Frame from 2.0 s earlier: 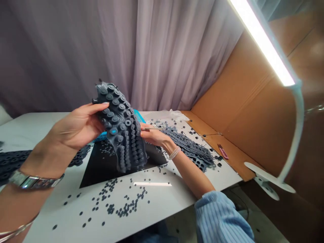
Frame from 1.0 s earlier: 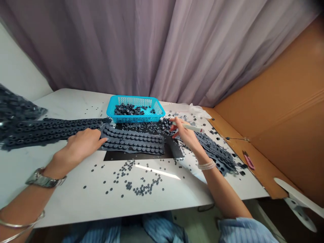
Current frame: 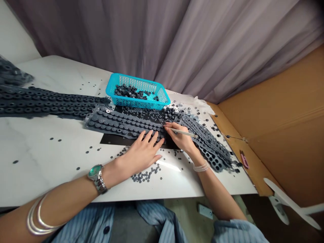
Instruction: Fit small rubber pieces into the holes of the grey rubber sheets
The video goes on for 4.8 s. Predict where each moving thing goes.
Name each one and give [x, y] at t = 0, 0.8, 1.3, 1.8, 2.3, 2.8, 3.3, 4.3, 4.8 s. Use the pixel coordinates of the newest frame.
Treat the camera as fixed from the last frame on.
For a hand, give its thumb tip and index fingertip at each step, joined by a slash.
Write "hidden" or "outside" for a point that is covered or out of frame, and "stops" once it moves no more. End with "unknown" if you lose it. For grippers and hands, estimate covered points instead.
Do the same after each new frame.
slim silver pen-like tool: [181, 132] [187, 129] [185, 137] [181, 140] [193, 131] [189, 146] [184, 149] [187, 150] [193, 149]
right hand: [166, 127]/[164, 129] [179, 121]/[176, 121] [168, 132]/[168, 134] [166, 131]/[165, 132] [180, 126]/[180, 128] [171, 140]/[169, 140] [168, 138]/[165, 139] [170, 143]/[167, 144] [180, 134]/[177, 134]

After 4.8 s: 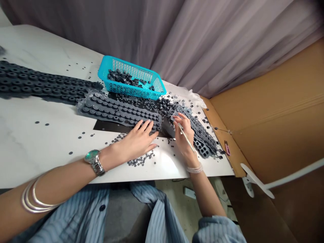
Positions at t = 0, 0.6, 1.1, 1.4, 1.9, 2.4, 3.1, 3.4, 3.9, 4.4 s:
slim silver pen-like tool: [186, 137] [178, 134] [174, 134] [185, 130] [178, 136] [172, 146] [187, 118] [176, 121] [174, 124] [178, 121]
right hand: [175, 123]/[172, 123] [160, 127]/[158, 128] [166, 120]/[162, 121] [173, 121]/[171, 122] [161, 130]/[158, 130] [160, 129]/[156, 129] [171, 112]/[169, 113] [160, 116]/[158, 118] [159, 118]/[158, 119] [170, 112]/[169, 113]

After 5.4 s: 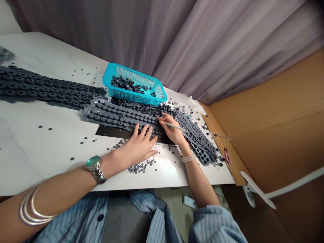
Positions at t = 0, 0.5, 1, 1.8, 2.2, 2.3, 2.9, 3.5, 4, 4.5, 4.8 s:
slim silver pen-like tool: [174, 126] [172, 128] [174, 127] [174, 128] [177, 127] [183, 125] [172, 130] [179, 125] [172, 128] [170, 128] [169, 128]
right hand: [160, 121]/[160, 123] [164, 117]/[162, 117] [161, 122]/[160, 123] [160, 122]/[159, 123] [167, 117]/[164, 117] [171, 116]/[169, 116] [160, 124]/[159, 123] [169, 118]/[168, 118] [158, 122]/[156, 121] stops

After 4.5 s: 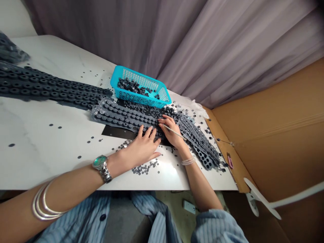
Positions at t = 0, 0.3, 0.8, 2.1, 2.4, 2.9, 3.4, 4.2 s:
slim silver pen-like tool: [173, 131] [173, 131] [181, 126] [184, 127] [182, 134] [178, 137] [185, 131] [181, 136]
right hand: [160, 124]/[159, 124] [160, 124]/[159, 124] [173, 117]/[171, 117] [176, 120]/[175, 122] [166, 129]/[163, 130] [162, 131]/[158, 131] [173, 123]/[170, 124] [163, 133]/[162, 135]

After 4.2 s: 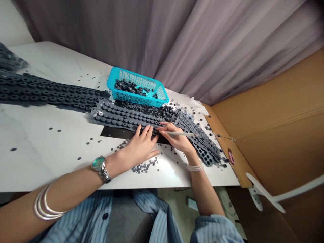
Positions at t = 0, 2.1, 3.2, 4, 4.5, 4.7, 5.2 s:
slim silver pen-like tool: [179, 134] [186, 130] [173, 147] [186, 132] [174, 126] [171, 127] [166, 132]
right hand: [162, 132]/[160, 133] [171, 122]/[169, 120] [160, 136]/[157, 135] [173, 123]/[170, 123] [159, 119]/[157, 119] [157, 122]/[155, 123] [155, 125]/[153, 124]

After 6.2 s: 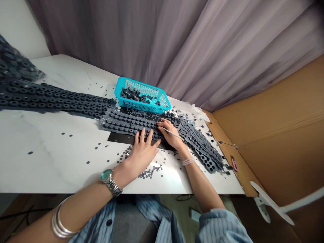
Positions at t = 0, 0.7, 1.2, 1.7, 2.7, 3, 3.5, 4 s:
slim silver pen-like tool: [172, 133] [180, 125] [171, 131] [171, 132] [174, 133] [173, 135] [168, 139] [183, 131]
right hand: [159, 127]/[158, 127] [172, 119]/[170, 120] [158, 125]/[156, 125] [157, 127]/[155, 127] [161, 128]/[158, 128] [159, 130]/[156, 129] [158, 128]/[155, 128] [175, 120]/[172, 120]

